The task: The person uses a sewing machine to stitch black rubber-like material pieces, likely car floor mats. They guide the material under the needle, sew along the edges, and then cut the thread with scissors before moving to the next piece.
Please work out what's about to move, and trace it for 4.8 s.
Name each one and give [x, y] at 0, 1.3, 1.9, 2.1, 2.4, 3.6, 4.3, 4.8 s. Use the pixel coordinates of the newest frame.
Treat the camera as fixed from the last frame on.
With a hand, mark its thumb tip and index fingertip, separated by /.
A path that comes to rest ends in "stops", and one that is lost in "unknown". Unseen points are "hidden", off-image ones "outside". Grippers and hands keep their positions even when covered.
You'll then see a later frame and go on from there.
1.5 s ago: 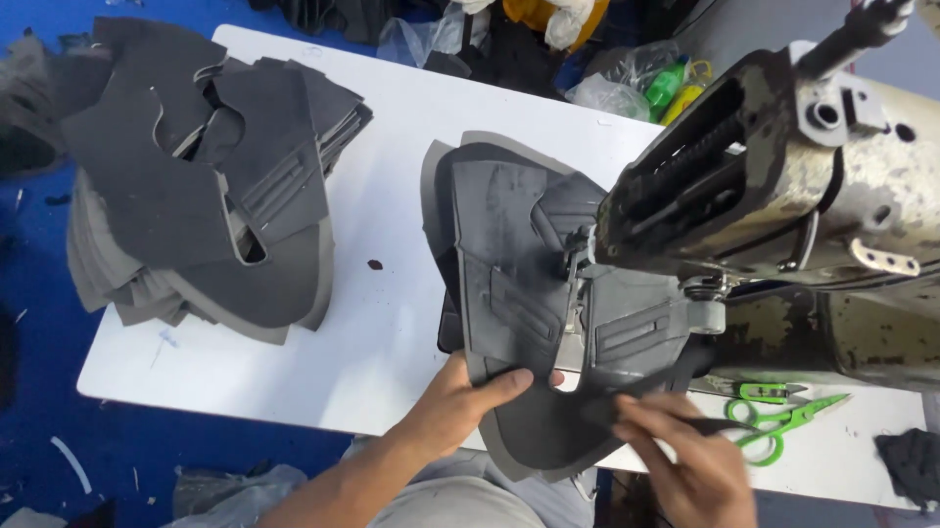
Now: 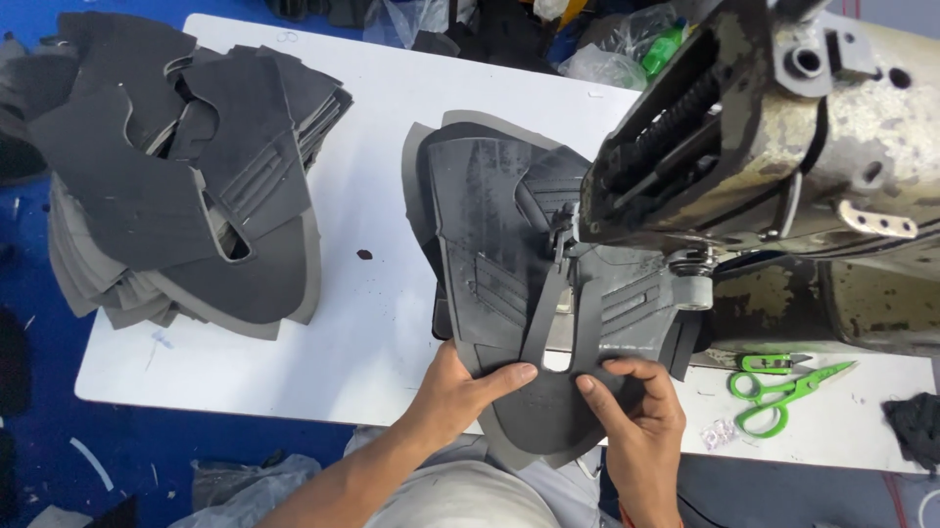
black shoe upper with grey edge: [463, 132] [463, 132] [463, 132] [463, 132] [423, 209] hidden hidden hidden
black shoe upper with grey edge: [526, 301] [522, 290] [523, 285] [528, 293] [535, 296] [524, 283] [532, 258] [537, 247]
black U-shaped trim strip: [555, 359] [544, 317] [548, 312] [554, 316] [574, 340] [549, 315] [553, 266] [559, 251]
left hand: [529, 371]/[529, 346] [523, 361]/[533, 336] [545, 341]/[553, 322] [546, 355]/[549, 319] [550, 345]/[557, 331] [543, 338]/[549, 319] [552, 295]/[557, 279] [555, 279]/[526, 236]
right hand: [585, 383]/[606, 371] [544, 327]/[549, 297] [560, 290]/[575, 290] [564, 303]/[586, 298] [641, 162]/[636, 138] [595, 320]/[556, 276] [595, 310]/[562, 271] [584, 302]/[589, 274]

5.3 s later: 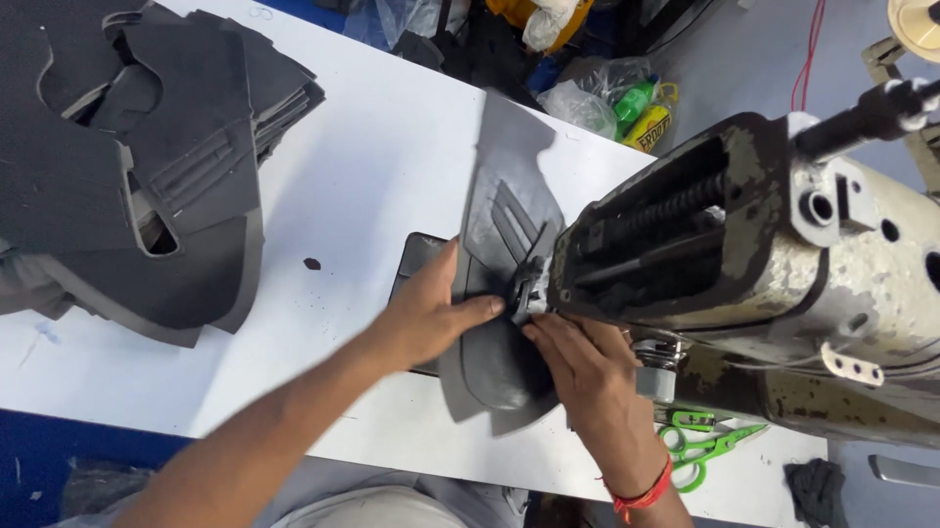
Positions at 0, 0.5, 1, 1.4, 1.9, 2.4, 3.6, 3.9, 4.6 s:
black shoe upper with grey edge: [502, 279] [505, 295] [500, 293] [496, 306] [500, 341] [478, 329] [465, 333] [468, 318] [448, 333]
black U-shaped trim strip: [526, 286] [533, 285] [518, 305] [514, 306] [513, 311] [501, 323] [498, 312] [498, 302] [428, 306]
left hand: [502, 306]/[484, 234] [528, 265]/[561, 254] [449, 288]/[461, 270] [498, 334]/[496, 329] [499, 303]/[494, 270] [500, 279]/[505, 205] [494, 313]/[494, 218] [494, 290]/[495, 196] [408, 496]/[409, 484]
right hand: [536, 339]/[537, 318] [530, 329]/[548, 320] [536, 338]/[536, 309] [530, 342]/[527, 311] [529, 341]/[531, 308] [509, 356]/[519, 321] [501, 355]/[514, 322] [506, 346]/[517, 318] [605, 374]/[629, 350]

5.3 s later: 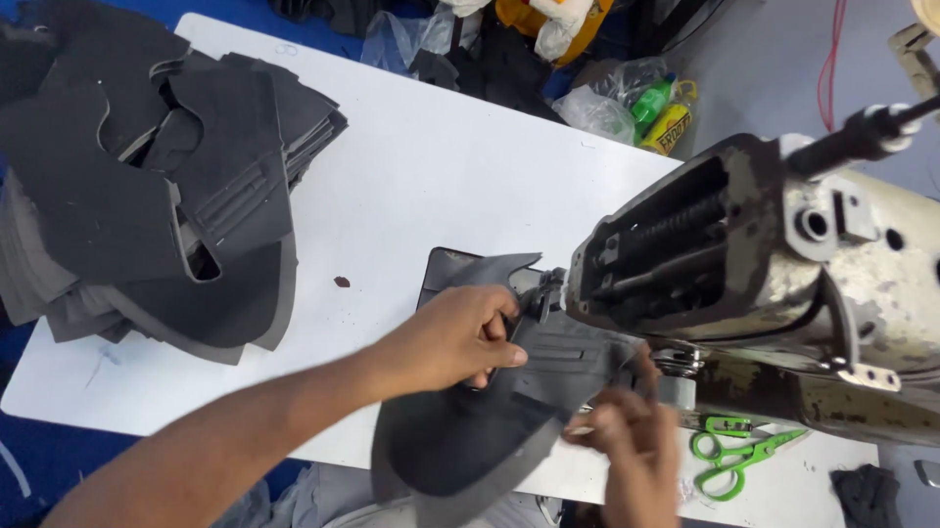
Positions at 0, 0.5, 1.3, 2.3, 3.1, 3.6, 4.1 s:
black shoe upper with grey edge: [507, 384] [516, 383] [519, 360] [516, 341] [480, 310] [481, 346] [482, 352]
black U-shaped trim strip: [492, 384] [509, 379] hidden hidden [502, 296] [515, 294] [505, 294]
left hand: [521, 360]/[509, 334] [534, 344]/[521, 318] [522, 349]/[497, 312] [514, 347]/[513, 343] [532, 344]/[509, 335] [519, 339]/[490, 343] [523, 339]/[494, 352]
right hand: [604, 407]/[640, 362] [544, 406]/[595, 351] [517, 415]/[591, 348] [550, 371]/[569, 329] [599, 341]/[596, 325] [545, 381]/[571, 339] [539, 420]/[561, 372]

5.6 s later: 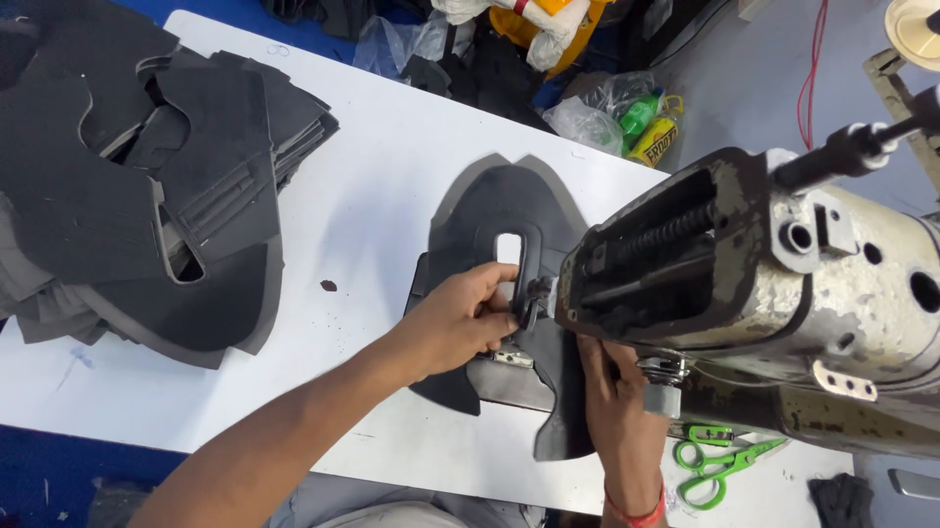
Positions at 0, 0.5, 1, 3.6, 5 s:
black shoe upper with grey edge: [511, 293] [508, 285] [511, 255] [520, 252] [520, 252]
black shoe upper with grey edge: [132, 197] [132, 197] [132, 197] [511, 451] [485, 367]
black U-shaped trim strip: [521, 246] [529, 247] [531, 244] [498, 252] hidden
left hand: [517, 324]/[528, 282] [522, 319]/[529, 283] [526, 298]/[518, 268] [444, 486]/[472, 430] [476, 426]/[489, 408]
right hand: [590, 345]/[594, 337] [608, 347]/[599, 320] [663, 312]/[654, 300] [606, 526]/[637, 485] [510, 464]/[504, 416]

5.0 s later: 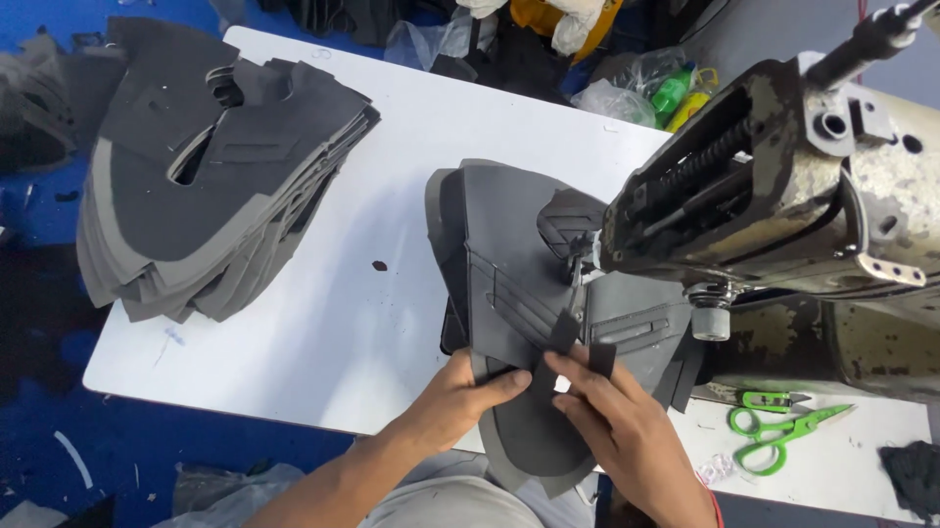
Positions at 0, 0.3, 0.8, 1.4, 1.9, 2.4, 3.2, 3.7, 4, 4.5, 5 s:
black shoe upper with grey edge: [558, 220] [558, 220] [558, 220] [558, 220] [558, 220] [558, 220] [558, 220] [558, 220] [546, 206] [502, 49] hidden
black shoe upper with grey edge: [529, 326] [529, 324] [532, 317] [532, 315] [533, 311] [525, 311] [531, 299] [532, 297] [536, 296] [539, 314] [532, 293]
black U-shaped trim strip: [562, 367] [561, 360] [567, 372] [562, 369] [562, 366] [551, 345] [549, 323] [553, 320] [560, 329] [557, 340] [553, 323]
left hand: [524, 377]/[536, 364] [531, 385]/[535, 363] [539, 391]/[539, 365] [540, 383]/[538, 360] [537, 372]/[537, 356] [536, 371]/[542, 350] [536, 357]/[542, 347] [545, 354]/[551, 338] [547, 343]/[552, 329] [549, 355]/[551, 330] [545, 345]/[549, 331]
right hand: [559, 409]/[550, 362] [559, 399]/[553, 348] [636, 394]/[645, 385] [583, 397]/[606, 386] [612, 379]/[638, 370] [564, 334]/[570, 326] [559, 319]/[559, 290] [568, 307]/[595, 308] [585, 174]/[580, 164] [532, 19]/outside [589, 320]/[570, 284]

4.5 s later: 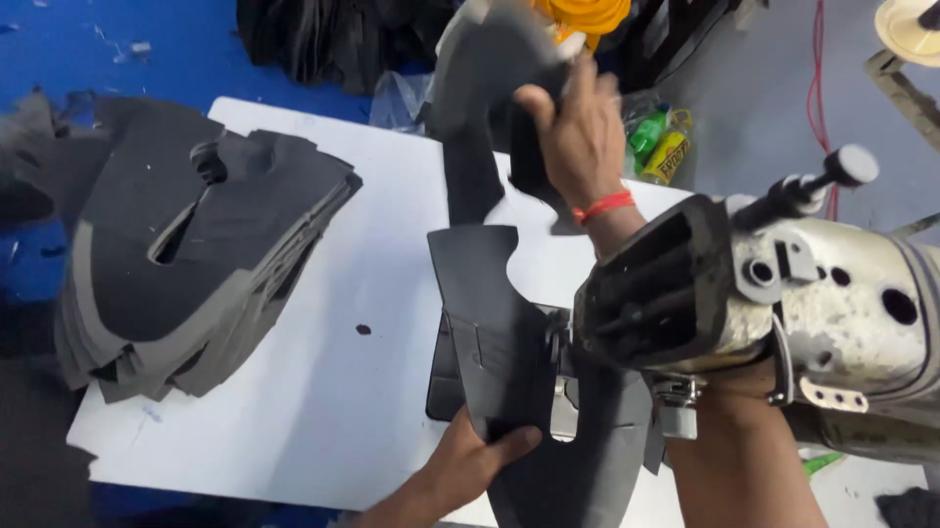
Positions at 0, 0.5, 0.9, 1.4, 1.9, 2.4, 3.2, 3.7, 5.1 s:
black shoe upper with grey edge: [529, 384] [521, 366] [518, 363] [524, 340] [535, 327] [556, 321] [549, 339] [544, 359] [521, 396]
black U-shaped trim strip: [546, 411] [542, 398] [541, 386] [545, 342] [553, 335] [566, 326] [568, 349] [557, 355] [554, 370]
left hand: [538, 429]/[541, 398] [534, 420]/[538, 402] [538, 411]/[544, 391] [547, 368]/[555, 353] [543, 368]/[496, 325] [558, 325]/[546, 256] [502, 261]/[531, 274] [550, 389]/[553, 381] [549, 359]/[543, 293]
right hand: [521, 94]/[578, 46] [577, 397]/[557, 364] [586, 398]/[548, 356] [571, 388]/[564, 356] [582, 384]/[580, 357] [574, 371]/[580, 353] [581, 382]/[592, 349] [580, 387]/[571, 357] [569, 391]/[572, 358]

